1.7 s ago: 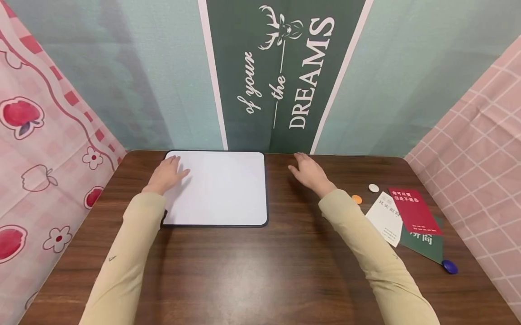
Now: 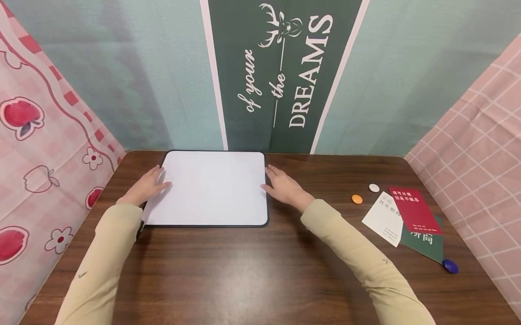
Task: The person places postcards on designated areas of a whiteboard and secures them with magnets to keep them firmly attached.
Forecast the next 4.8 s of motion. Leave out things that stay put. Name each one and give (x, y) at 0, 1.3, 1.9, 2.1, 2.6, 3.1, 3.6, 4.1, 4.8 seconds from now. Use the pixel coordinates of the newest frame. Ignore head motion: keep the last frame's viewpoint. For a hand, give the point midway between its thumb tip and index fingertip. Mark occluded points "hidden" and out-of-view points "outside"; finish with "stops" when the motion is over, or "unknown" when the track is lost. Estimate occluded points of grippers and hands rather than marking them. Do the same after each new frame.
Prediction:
whiteboard with dark frame: (210, 187) (210, 187) (211, 187) (212, 188) (214, 189) (216, 192) (219, 194) (223, 197) (227, 201)
left hand: (168, 176) (167, 182) (167, 184) (167, 185) (169, 188) unknown
right hand: (269, 178) (263, 189) unknown

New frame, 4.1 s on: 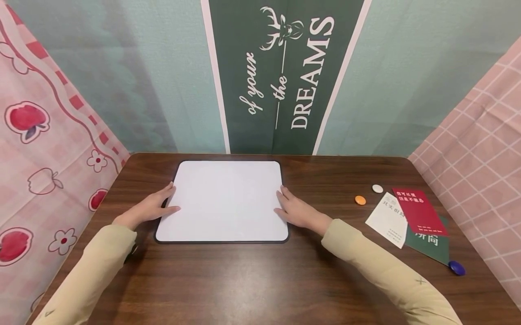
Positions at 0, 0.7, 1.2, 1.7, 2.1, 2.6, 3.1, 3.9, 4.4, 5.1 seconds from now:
whiteboard with dark frame: (225, 200) (230, 203) (234, 205) (240, 208) (244, 209) (250, 211) (255, 212) (262, 214) (266, 215) (269, 218)
left hand: (179, 199) (183, 203) (186, 206) (191, 209) (195, 210) (200, 212) (204, 213) (211, 215) unknown

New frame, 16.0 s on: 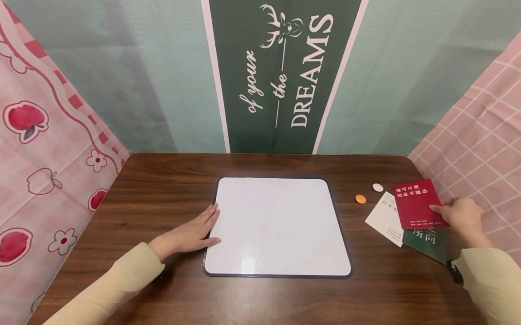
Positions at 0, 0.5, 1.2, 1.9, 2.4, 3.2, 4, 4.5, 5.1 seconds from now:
red postcard: (420, 204) (412, 198) (404, 197) (392, 198) (384, 198) (369, 198) (356, 199) (350, 202) (337, 205)
right hand: (449, 209) (439, 202) (429, 198) (419, 199) (411, 200) (394, 199) (381, 200) (372, 202) (359, 204)

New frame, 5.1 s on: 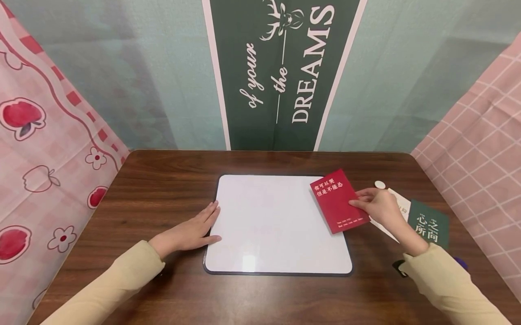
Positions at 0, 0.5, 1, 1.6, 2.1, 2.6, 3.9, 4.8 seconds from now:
red postcard: (339, 201) (329, 204) (320, 206) (307, 207) (298, 209) (289, 210) (268, 212) (255, 212)
right hand: (362, 200) (351, 203) (341, 207) (327, 208) (317, 210) (308, 211) (286, 215) (271, 215)

